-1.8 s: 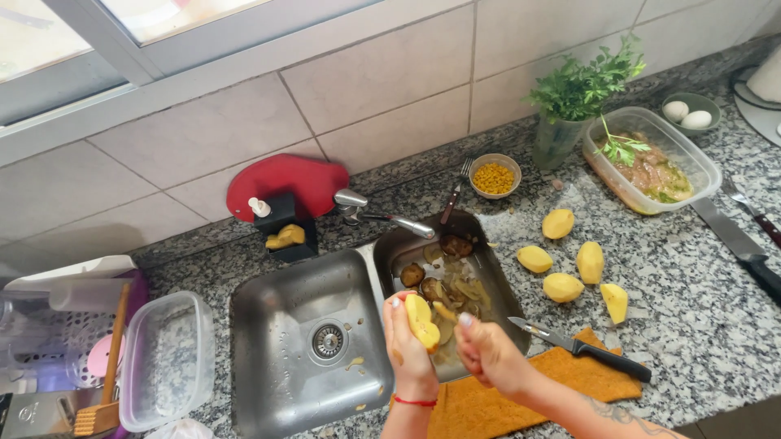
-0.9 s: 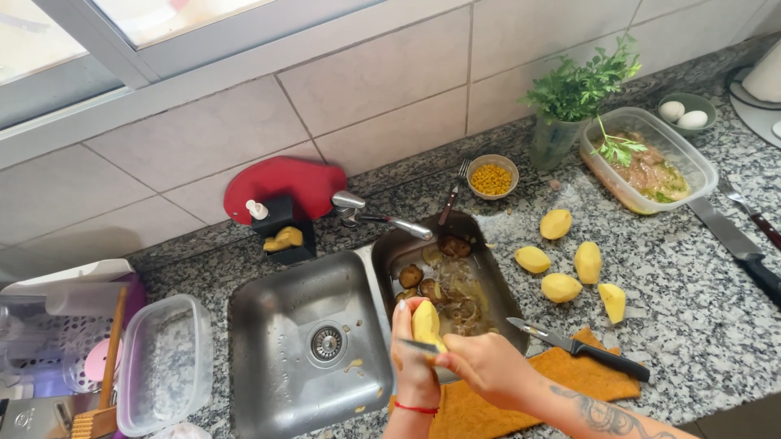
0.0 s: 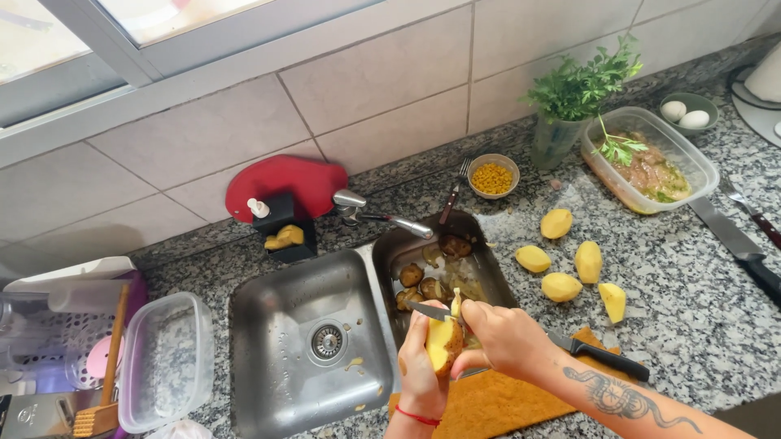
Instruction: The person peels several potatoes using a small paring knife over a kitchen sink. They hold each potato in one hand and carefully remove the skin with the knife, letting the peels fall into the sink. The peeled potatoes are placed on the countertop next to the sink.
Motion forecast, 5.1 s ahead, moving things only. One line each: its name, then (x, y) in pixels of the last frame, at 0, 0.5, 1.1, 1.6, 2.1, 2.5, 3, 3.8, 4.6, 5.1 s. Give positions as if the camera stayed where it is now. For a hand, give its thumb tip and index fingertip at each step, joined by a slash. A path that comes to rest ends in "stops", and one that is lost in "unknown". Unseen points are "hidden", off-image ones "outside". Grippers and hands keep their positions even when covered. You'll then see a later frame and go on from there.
small paring knife: (436, 312) (430, 314) (417, 347) (434, 311) (421, 332) (421, 329) (401, 370) (455, 325) (459, 347) (465, 310)
partly peeled yellow potato: (443, 344) (441, 339) (418, 324) (444, 349) (434, 340) (438, 345) (409, 348) (468, 364) (467, 327) (471, 357)
left hand: (425, 315)/(441, 309) (415, 315)/(436, 309) (379, 306)/(406, 299) (431, 318)/(446, 321) (415, 306)/(429, 313) (410, 320)/(424, 314) (374, 339)/(386, 333) (451, 318)/(467, 325) (431, 308)/(447, 310) (453, 312)/(473, 327)
right hand: (449, 376)/(479, 326) (444, 382)/(475, 330) (439, 358)/(458, 367) (445, 392)/(475, 327) (440, 374)/(471, 334) (439, 398)/(473, 345) (425, 379)/(455, 385) (468, 415)/(496, 345) (488, 355)/(508, 358) (474, 405)/(507, 339)

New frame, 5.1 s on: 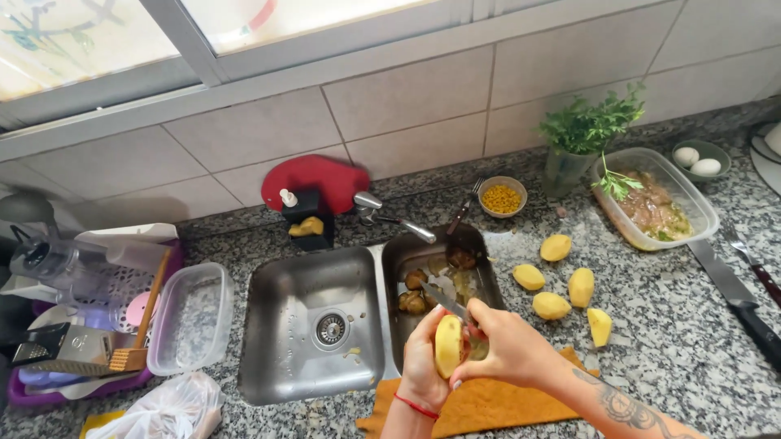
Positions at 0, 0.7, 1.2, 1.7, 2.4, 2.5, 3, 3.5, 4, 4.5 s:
small paring knife: (449, 304) (437, 315) (451, 306) (449, 304) (428, 346) (428, 342) (432, 320) (423, 313) (434, 288) (443, 266)
partly peeled yellow potato: (449, 345) (453, 340) (447, 336) (459, 341) (437, 336) (434, 339) (435, 352) (439, 340) (414, 323) (418, 332)
left hand: (439, 305)/(454, 320) (449, 303)/(456, 313) (441, 303)/(464, 307) (459, 316)/(462, 318) (426, 308)/(432, 314) (420, 308)/(427, 313) (428, 319)/(444, 316) (426, 308)/(443, 312) (400, 298)/(410, 296) (405, 302)/(420, 306)
right hand: (444, 385)/(483, 334) (451, 364)/(479, 340) (445, 377)/(476, 335) (450, 377)/(487, 331) (449, 353)/(465, 367) (454, 328)/(471, 366) (430, 394)/(464, 342) (432, 375)/(460, 333) (438, 324)/(448, 346) (437, 295)/(454, 279)

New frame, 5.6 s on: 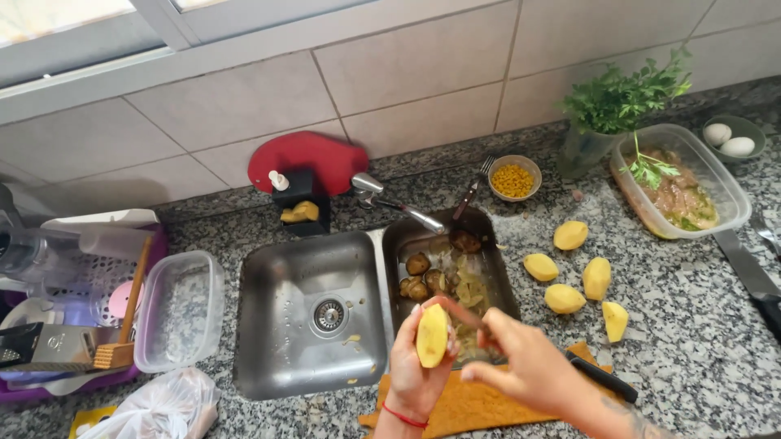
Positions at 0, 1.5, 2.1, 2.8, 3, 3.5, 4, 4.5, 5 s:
small paring knife: (463, 313) hidden (435, 319) (444, 311) (439, 309) (426, 323) (433, 316) (429, 349) (444, 363)
left hand: (422, 310)/(448, 303) (414, 310)/(415, 304) (418, 311)/(430, 312) (409, 308)/(419, 309) (419, 309)/(436, 305) (418, 309)/(436, 307) (407, 302)/(419, 303) (395, 308)/(437, 304) (401, 306)/(418, 300)
right hand: (458, 374)/(486, 347) (463, 316)/(473, 334) (438, 375)/(465, 328) (445, 344)/(470, 344) (435, 373)/(466, 327) (438, 367)/(453, 327) (443, 324)/(470, 358) (443, 358)/(466, 358) (458, 359)/(482, 362)

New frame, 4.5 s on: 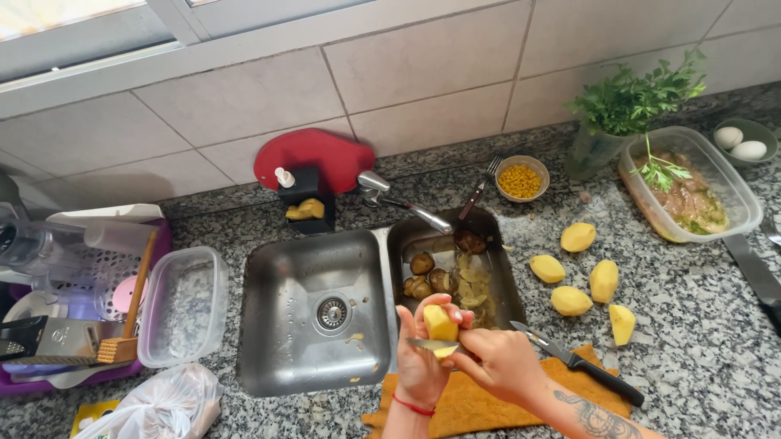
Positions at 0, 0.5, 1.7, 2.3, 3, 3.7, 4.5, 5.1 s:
small paring knife: (434, 345) (450, 360) (441, 305) (430, 342) (486, 324) (601, 331) (683, 276) (665, 295)
partly peeled yellow potato: (439, 326) (429, 326) (449, 341) (441, 327) (435, 331) (445, 322) hidden hidden
thin peeled potato wedge: hidden hidden hidden hidden (462, 314) (580, 304) (584, 294) (584, 294)
left hand: (402, 304)/(444, 301) (407, 302)/(425, 296) (429, 308)/(458, 320) (409, 302)/(434, 304) (403, 304)/(436, 305) (453, 333)/(437, 294) (432, 302)/(436, 287) (440, 268)/(437, 271)
right hand: (449, 354)/(471, 355) (465, 356)/(488, 359) (435, 385)/(473, 333) (450, 350)/(457, 370) (472, 320)/(472, 316) (589, 311)/(585, 310) (658, 293)/(649, 290) (653, 312)/(640, 312)

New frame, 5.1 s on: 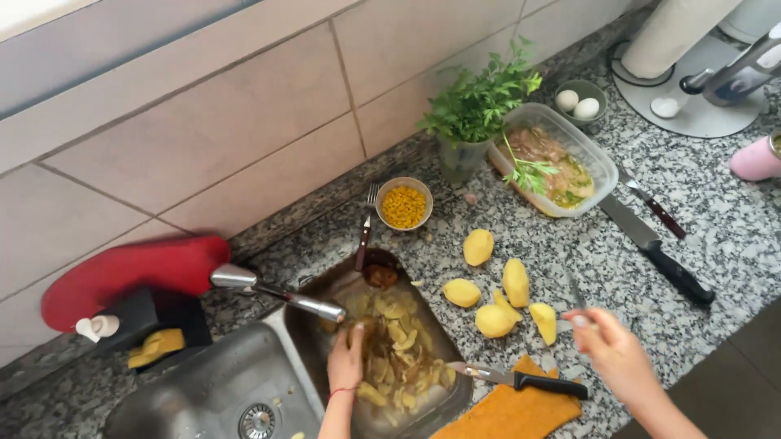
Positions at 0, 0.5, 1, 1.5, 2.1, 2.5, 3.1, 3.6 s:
small paring knife: (577, 296) (408, 394) (421, 415) (413, 407) (410, 438) outside outside (390, 409)
brown unpeeled potato: (361, 332) (403, 434) outside outside outside outside outside outside
left hand: (360, 327)/(358, 326) outside/(397, 402) outside outside outside outside/(422, 432) outside/(387, 416) outside/(366, 407)
right hand: (574, 321)/(562, 318) outside/(445, 419) outside/(464, 434) outside/(467, 429) outside outside outside outside/(442, 423)

